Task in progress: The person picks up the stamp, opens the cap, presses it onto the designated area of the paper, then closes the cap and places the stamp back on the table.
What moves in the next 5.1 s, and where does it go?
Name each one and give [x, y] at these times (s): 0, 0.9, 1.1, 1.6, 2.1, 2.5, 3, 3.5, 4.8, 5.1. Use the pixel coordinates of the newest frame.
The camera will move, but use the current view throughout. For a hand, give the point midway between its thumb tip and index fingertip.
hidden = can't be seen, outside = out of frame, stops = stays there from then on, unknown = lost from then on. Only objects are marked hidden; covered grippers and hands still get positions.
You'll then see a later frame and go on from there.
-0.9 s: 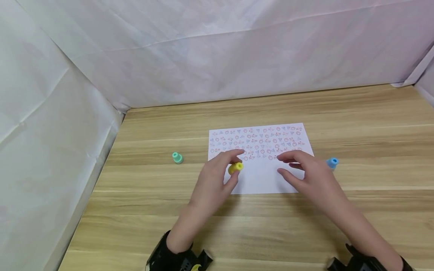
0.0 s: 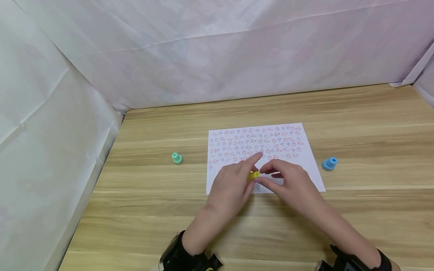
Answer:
yellow stamp: hidden [261, 170] [262, 170] [260, 171] [259, 173] [261, 174] [261, 175] [261, 177] [271, 172] [264, 171]
yellow stamp cap: hidden [254, 171] [255, 171] [253, 173] [252, 173] [254, 174] [255, 175] [255, 177] [214, 168] [211, 169]

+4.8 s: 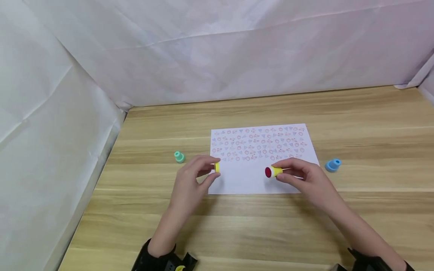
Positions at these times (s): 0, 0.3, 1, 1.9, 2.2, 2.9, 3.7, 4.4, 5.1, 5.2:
yellow stamp: [274, 172] [268, 171] [246, 165] [220, 163] [217, 163] [216, 162] [216, 163] [217, 162] [227, 155] [229, 155]
yellow stamp cap: [217, 167] [213, 168] [207, 170] [203, 169] [201, 170] [201, 166] [204, 163] [203, 162] [206, 161] [207, 161]
left hand: [220, 169] [217, 171] [210, 172] [206, 171] [204, 171] [204, 168] [206, 165] [205, 164] [208, 163] [209, 163]
right hand: [275, 173] [269, 171] [248, 167] [221, 164] [217, 164] [216, 166] [215, 166] [216, 163] [227, 156] [229, 157]

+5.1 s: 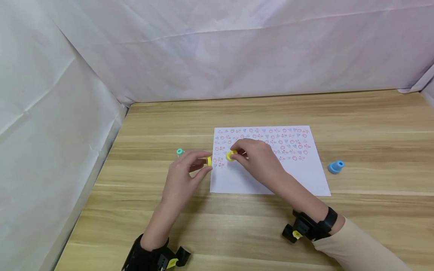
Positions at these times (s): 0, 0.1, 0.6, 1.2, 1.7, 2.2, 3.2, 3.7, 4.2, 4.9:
yellow stamp: [231, 155] [233, 155] [241, 156] [251, 161] [255, 163] [256, 165] stops
yellow stamp cap: [210, 161] [210, 161] [218, 162] [229, 165] [235, 166] [240, 167] [245, 167] stops
left hand: [211, 162] [212, 162] [220, 164] [231, 167] [238, 168] [243, 169] [248, 170] stops
right hand: [231, 157] [233, 157] [242, 157] [253, 161] [258, 163] stops

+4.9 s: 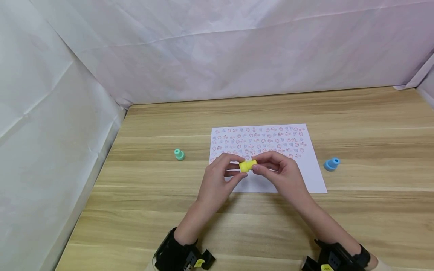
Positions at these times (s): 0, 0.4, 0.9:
yellow stamp: [249, 165] [249, 165] [257, 160]
yellow stamp cap: [242, 167] [242, 168] [251, 161]
right hand: [254, 164] [254, 165] [262, 158]

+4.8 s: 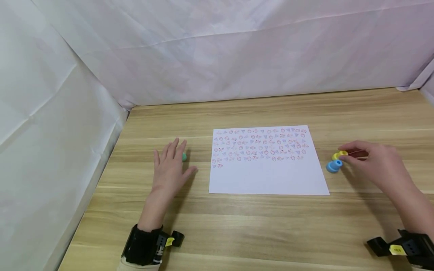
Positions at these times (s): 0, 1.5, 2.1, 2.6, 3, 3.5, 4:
mint green stamp: [184, 157] [184, 161] [186, 160] [188, 158] [191, 157] [194, 154] [198, 152]
left hand: [189, 154] [184, 161] [185, 161] [187, 160] [188, 159] [191, 157] [196, 156]
right hand: [341, 155] [347, 151] [346, 147] [342, 145] [336, 144] [331, 143] [325, 144]

